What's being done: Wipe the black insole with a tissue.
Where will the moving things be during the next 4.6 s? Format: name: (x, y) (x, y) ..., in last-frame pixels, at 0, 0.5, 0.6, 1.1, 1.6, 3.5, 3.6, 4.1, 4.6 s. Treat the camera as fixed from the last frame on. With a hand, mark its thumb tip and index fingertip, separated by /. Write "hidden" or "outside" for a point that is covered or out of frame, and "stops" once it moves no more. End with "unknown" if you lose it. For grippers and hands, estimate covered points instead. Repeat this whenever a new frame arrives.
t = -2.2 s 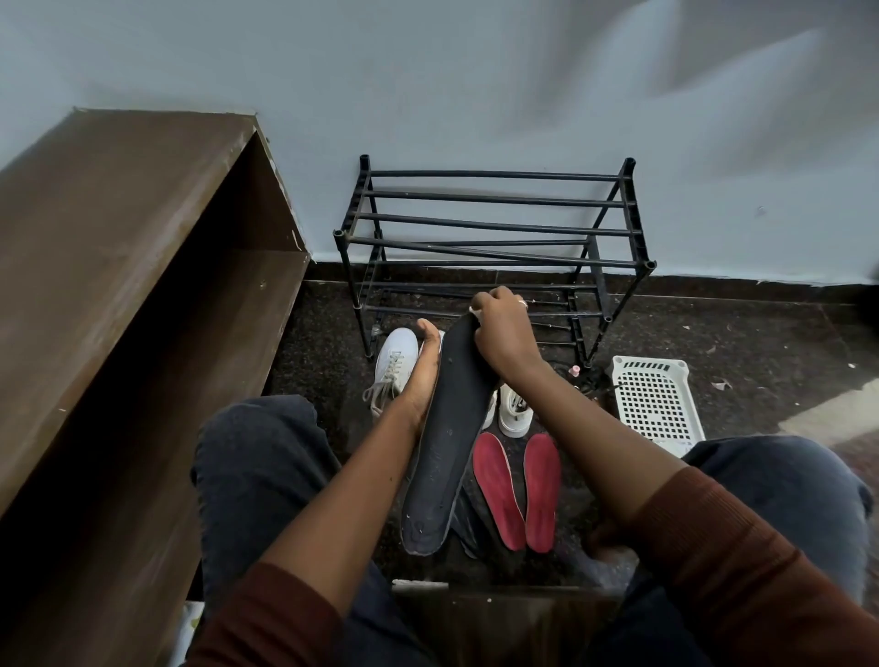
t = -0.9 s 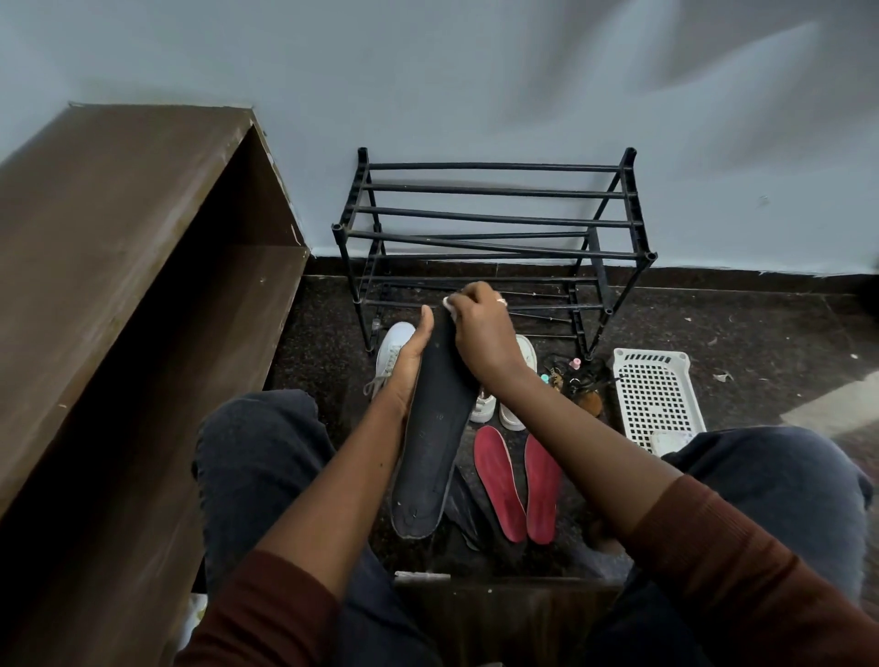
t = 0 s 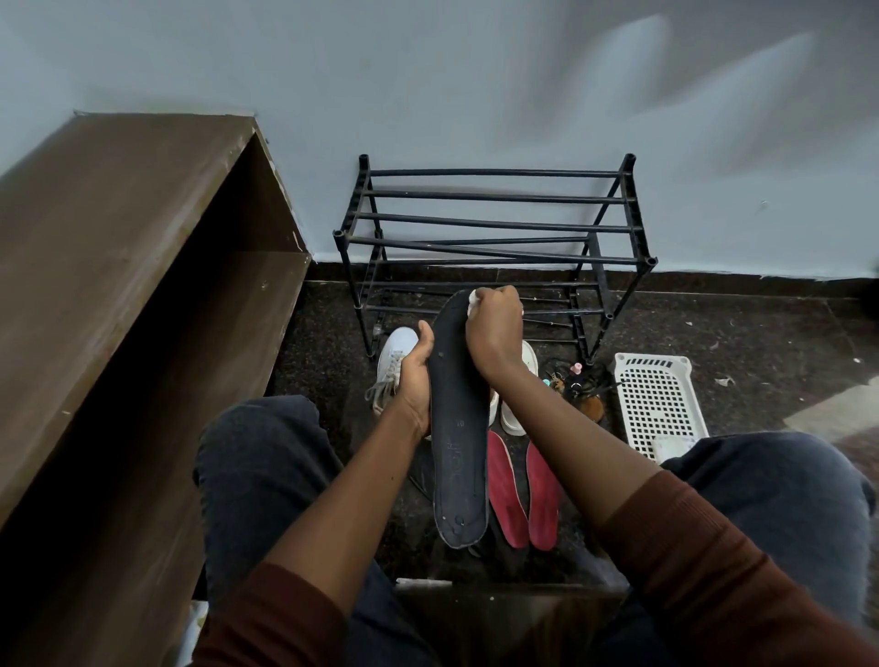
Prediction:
black insole: (459, 415) (449, 426) (453, 425) (444, 420) (442, 416) (437, 401) (438, 391) (428, 388) (422, 375)
white tissue: (472, 301) (470, 309) (459, 314) (450, 331) (413, 353) (418, 364) (439, 354) (405, 372) (427, 356)
left hand: (426, 323)/(480, 335) (424, 334)/(475, 345) (419, 330)/(474, 341) (407, 326)/(458, 340) (392, 327)/(443, 341) (389, 316)/(431, 329) (391, 313)/(442, 320) (380, 313)/(430, 317) (382, 302)/(434, 305)
right hand: (487, 304)/(479, 302) (483, 313)/(477, 309) (471, 312)/(464, 311) (457, 339)/(453, 342) (422, 350)/(411, 342) (430, 363)/(419, 356) (450, 356)/(443, 354) (417, 369)/(403, 358) (437, 360)/(429, 352)

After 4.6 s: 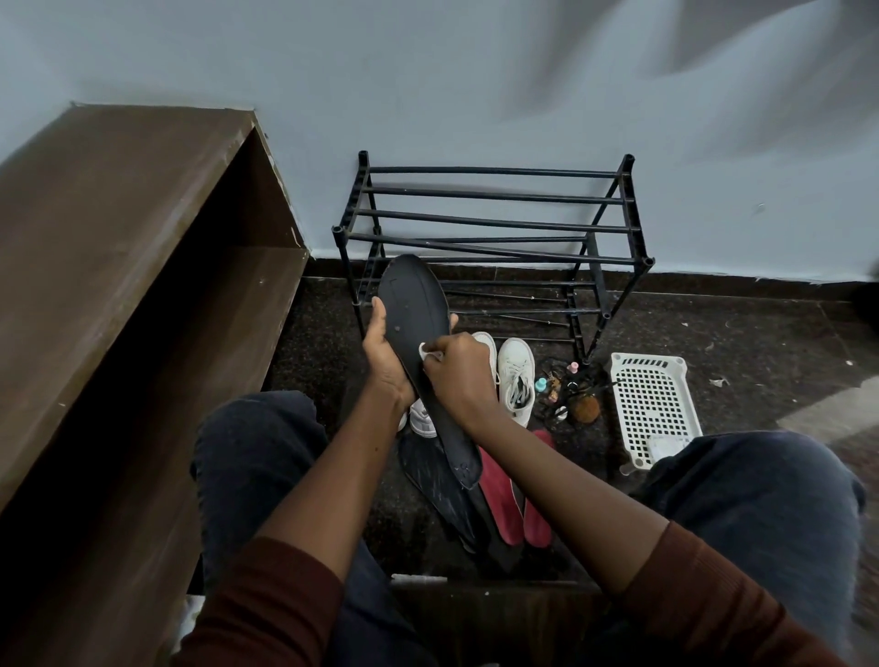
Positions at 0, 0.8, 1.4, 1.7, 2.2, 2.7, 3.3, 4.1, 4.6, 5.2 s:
black insole: (420, 371) (423, 362) (414, 325) (413, 332) (410, 329) (409, 331) (404, 320) (396, 312) (396, 316) (426, 333)
white tissue: (426, 352) (436, 347) (413, 345) (414, 354) (409, 362) (418, 364) (443, 353) (445, 374) (413, 393) (412, 408)
left hand: (381, 298)/(434, 302) (367, 297)/(424, 305) (377, 305)/(441, 306) (370, 308)/(440, 309) (392, 304)/(440, 316) (384, 310)/(439, 320) (368, 305)/(429, 306) (385, 299)/(422, 304) (381, 317)/(429, 319) (396, 321)/(456, 328)
right hand: (436, 357)/(427, 349) (437, 357)/(429, 348) (425, 345)/(418, 342) (425, 357)/(418, 351) (415, 363)/(407, 357) (428, 365)/(423, 361) (454, 358)/(447, 352) (444, 374)/(443, 369) (432, 392)/(414, 383) (433, 403)/(408, 406)

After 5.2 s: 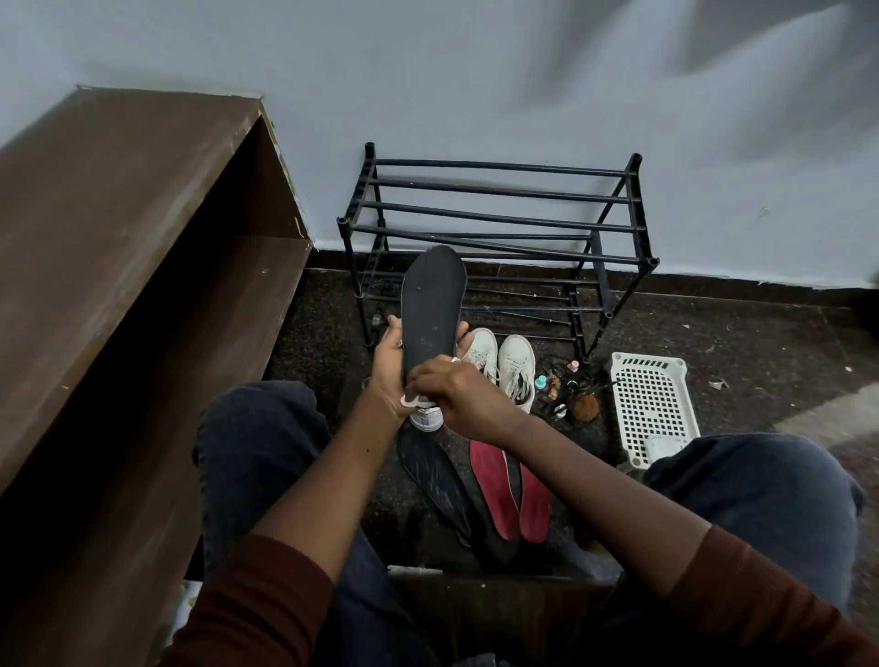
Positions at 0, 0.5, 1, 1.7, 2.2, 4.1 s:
black insole: (430, 326) (439, 332) (445, 332) (457, 340) (449, 337) (384, 476)
white tissue: (415, 400) (423, 403) (441, 382) (446, 340) (427, 398) (458, 479)
left hand: (400, 313)/(460, 322) (413, 322)/(472, 333) (420, 321)/(477, 336) (425, 336)/(477, 343) (416, 328)/(472, 341) (384, 502)/(374, 490)
right hand: (436, 396)/(411, 398) (438, 400)/(417, 399) (453, 380)/(437, 371) (453, 332)/(445, 326) (438, 394)/(427, 388) (461, 482)/(456, 473)

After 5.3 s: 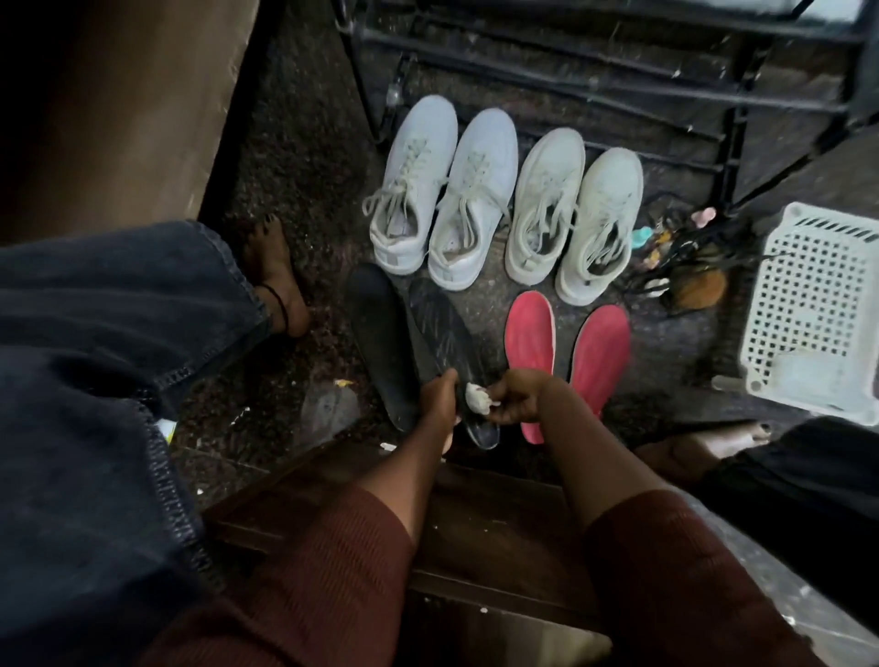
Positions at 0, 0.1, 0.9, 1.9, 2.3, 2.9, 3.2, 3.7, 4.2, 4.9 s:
black insole: (448, 358) (445, 351) (440, 115) outside outside outside outside outside outside outside
white tissue: (478, 399) (474, 393) (395, 227) (346, 170) (483, 9) outside outside outside outside outside
left hand: (457, 377)/(469, 383) (458, 370)/(476, 384) (420, 127)/(530, 165) outside outside outside (603, 23)/outside outside (559, 97)/(575, 48) outside
right hand: (502, 401)/(481, 398) (498, 397)/(477, 394) (429, 227)/(378, 197) (354, 148)/(330, 96) outside outside outside outside outside (416, 73)/(342, 60)

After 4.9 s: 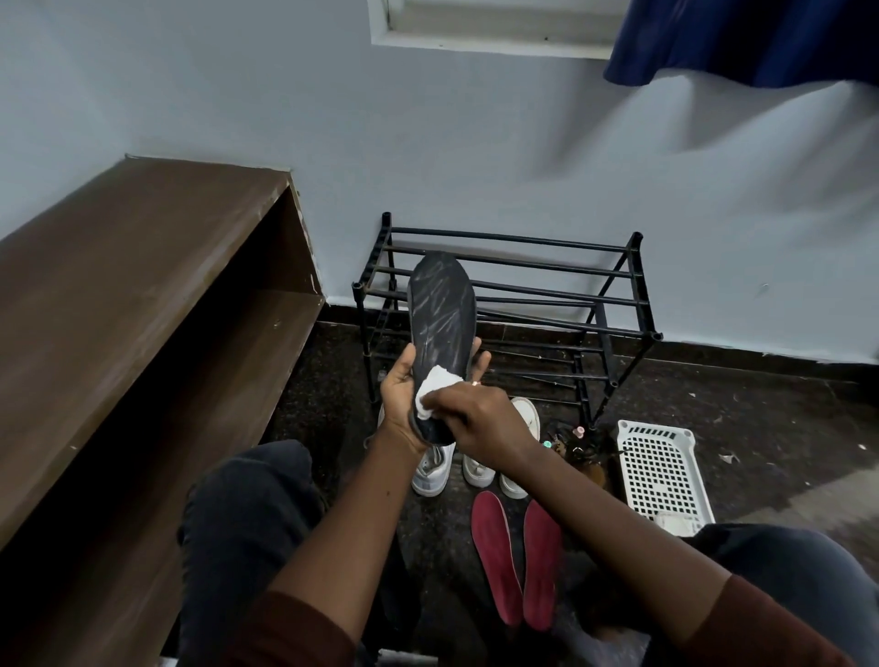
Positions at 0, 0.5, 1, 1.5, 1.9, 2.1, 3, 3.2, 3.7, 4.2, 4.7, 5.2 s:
black insole: (442, 344) (466, 354) (463, 354) (465, 346) (468, 348) (455, 349) (452, 347) (443, 350) (431, 369) (442, 366) (434, 363) (435, 372)
white tissue: (437, 386) (446, 405) (446, 393) (441, 396) (458, 377) (444, 397) (457, 390) (442, 407) (435, 422) (456, 388) (452, 418) (447, 428)
left hand: (433, 344)/(474, 339) (442, 362)/(477, 365) (430, 354)/(485, 364) (414, 355)/(485, 358) (433, 358)/(485, 365) (421, 357)/(483, 364) (423, 358)/(477, 362) (416, 358)/(467, 362) (402, 356)/(459, 367) (422, 358)/(471, 362) (414, 358)/(459, 357) (415, 368)/(465, 367)
right hand: (440, 405)/(423, 401) (467, 405)/(456, 402) (452, 399)/(435, 392) (458, 405)/(456, 373) (471, 384)/(466, 349) (462, 402)/(456, 369) (463, 406)/(452, 405) (453, 416)/(437, 409) (452, 440)/(428, 420) (466, 407)/(452, 407) (470, 429)/(456, 433) (462, 431)/(450, 426)

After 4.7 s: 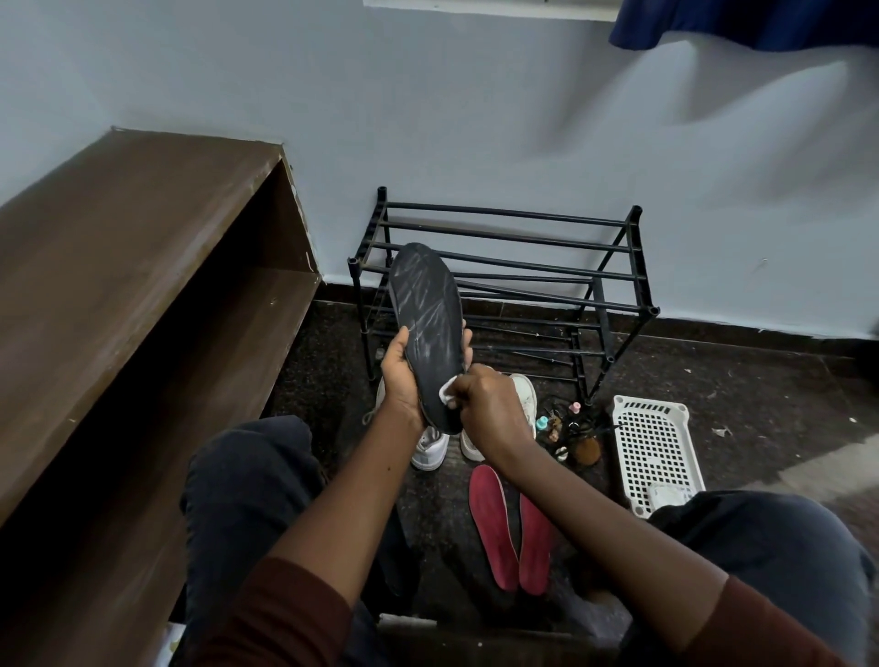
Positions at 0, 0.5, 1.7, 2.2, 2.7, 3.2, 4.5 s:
black insole: (431, 336) (431, 344) (458, 359) (460, 363) (462, 361) (461, 369) (469, 380)
white tissue: (449, 389) (444, 400) (473, 357) (457, 392) (442, 396) (463, 369) (453, 356)
left hand: (411, 331)/(456, 330) (412, 341)/(462, 340) (437, 351)/(477, 357) (438, 355)/(479, 361) (437, 357)/(477, 362) (441, 364)/(475, 371) (429, 357)/(489, 373)
right hand: (467, 400)/(453, 404) (458, 402)/(446, 398) (482, 354)/(478, 357) (463, 401)/(462, 405) (452, 408)/(450, 412) (467, 370)/(466, 371) (462, 361)/(458, 366)

